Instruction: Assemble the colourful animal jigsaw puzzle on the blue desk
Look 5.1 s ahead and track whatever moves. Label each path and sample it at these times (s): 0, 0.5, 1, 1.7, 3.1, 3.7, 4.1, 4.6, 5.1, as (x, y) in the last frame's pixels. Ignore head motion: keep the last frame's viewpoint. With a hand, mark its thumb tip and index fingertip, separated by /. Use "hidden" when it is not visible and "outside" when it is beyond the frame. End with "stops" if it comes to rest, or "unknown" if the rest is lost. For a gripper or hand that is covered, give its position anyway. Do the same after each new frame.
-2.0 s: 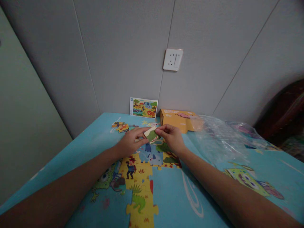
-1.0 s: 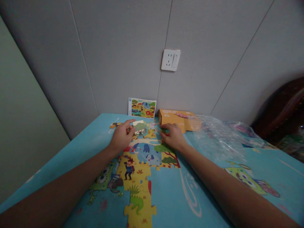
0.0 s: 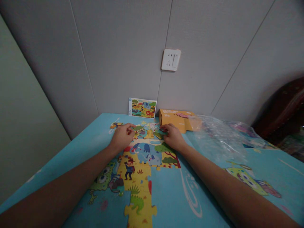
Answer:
teal and green puzzle piece: (161, 132) (162, 131) (156, 130) (143, 129) stops
yellow puzzle piece with red leaves: hidden hidden hidden (170, 138) (151, 152) (166, 193) (165, 221) stops
left hand: (133, 132)/(136, 128) (134, 132)/(136, 130) (142, 135)/(142, 131) (139, 132)/(138, 135) (150, 148)/(147, 146) (151, 146)/(149, 152) (151, 148)/(149, 155) (151, 150)/(150, 154) (151, 151)/(150, 154)
right hand: (167, 136)/(161, 129) (161, 136)/(163, 127) (156, 134)/(155, 128) (167, 137)/(173, 134) (164, 132)/(160, 140) (164, 182)/(173, 185) (164, 202)/(183, 206) (160, 199)/(178, 202) (156, 203)/(177, 193)

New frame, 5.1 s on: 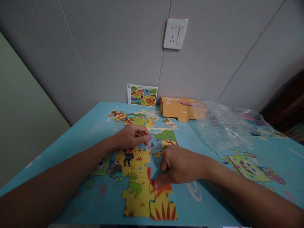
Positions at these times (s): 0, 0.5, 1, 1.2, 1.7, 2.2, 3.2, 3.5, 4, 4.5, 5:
cream puzzle piece with green patch: (170, 124) (170, 124) (170, 124) (170, 124) (170, 124) (170, 124) (170, 122) (174, 122) (152, 138) (155, 138) (156, 139)
left hand: (151, 139)/(150, 142) (150, 139)/(149, 142) (150, 139)/(149, 142) (150, 138)/(149, 142) (139, 123)/(139, 122) (140, 127)/(138, 119) (137, 124)/(134, 118) (136, 124)/(134, 118) (151, 140)/(154, 133) stops
right hand: (155, 189)/(176, 179) (153, 199)/(175, 188) (154, 176)/(170, 173) (167, 127)/(171, 130) (172, 124)/(171, 124) (173, 126)/(176, 126) (173, 126)/(176, 125) (179, 118)/(177, 117) (159, 134)/(156, 130) (161, 136)/(164, 134) (160, 136)/(158, 132)

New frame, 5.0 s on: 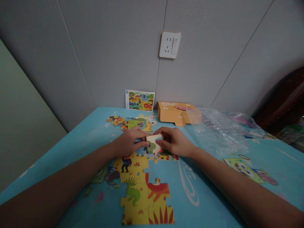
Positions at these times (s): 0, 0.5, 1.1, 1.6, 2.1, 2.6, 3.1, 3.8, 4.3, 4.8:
teal and green puzzle piece: (137, 122) (137, 124) (148, 125) (154, 137) (152, 149) (167, 123) (166, 129) (165, 129) hidden hidden
cream puzzle piece with green patch: (153, 144) (168, 127) hidden hidden (167, 129) (167, 129) hidden hidden hidden hidden
teal puzzle piece with red and yellow details: hidden hidden hidden hidden hidden hidden (134, 124) (133, 124) (151, 128) (153, 130)
left hand: (148, 142)/(152, 137) (137, 131)/(134, 122) (141, 126)/(140, 133) (146, 140)/(152, 131) (147, 139)/(149, 141) (136, 126)/(137, 124) (131, 126)/(130, 123) (133, 126)/(130, 123) (143, 128)/(147, 124) (143, 129)/(148, 123)
right hand: (158, 141)/(155, 137) (172, 127)/(176, 130) (157, 133)/(159, 130) (157, 133)/(165, 140) (154, 142)/(161, 148) (172, 123)/(174, 129) (174, 127)/(177, 124) (172, 128)/(173, 126) (158, 127)/(159, 139) (156, 131)/(159, 138)

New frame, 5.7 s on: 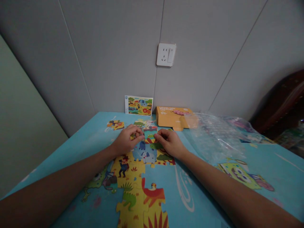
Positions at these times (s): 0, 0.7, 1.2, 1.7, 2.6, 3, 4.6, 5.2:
teal puzzle piece with red and yellow details: (151, 136) (149, 136) (155, 135) (151, 144) (160, 136) (163, 134) stops
orange-yellow puzzle piece with dark markings: hidden hidden (138, 135) (141, 141) (147, 139) (168, 127) (167, 130) (168, 131)
left hand: (143, 136)/(142, 136) (140, 135)/(139, 135) (135, 128)/(135, 128) (143, 139)/(143, 139) (141, 135)/(141, 135) (112, 119)/(108, 116) (95, 115)/(97, 116) unknown
right hand: (155, 135)/(158, 142) (153, 137)/(157, 143) (160, 132)/(160, 135) (155, 136)/(156, 141) (152, 136)/(152, 134) (173, 124)/(172, 128) (173, 127)/(173, 129) (174, 128)/(173, 130)

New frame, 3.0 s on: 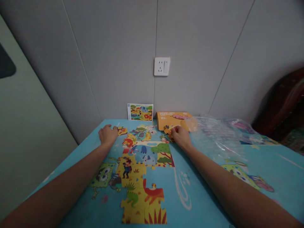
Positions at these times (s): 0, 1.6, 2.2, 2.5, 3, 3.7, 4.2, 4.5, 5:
left hand: (116, 125)/(113, 122) (101, 122)/(103, 123) unknown

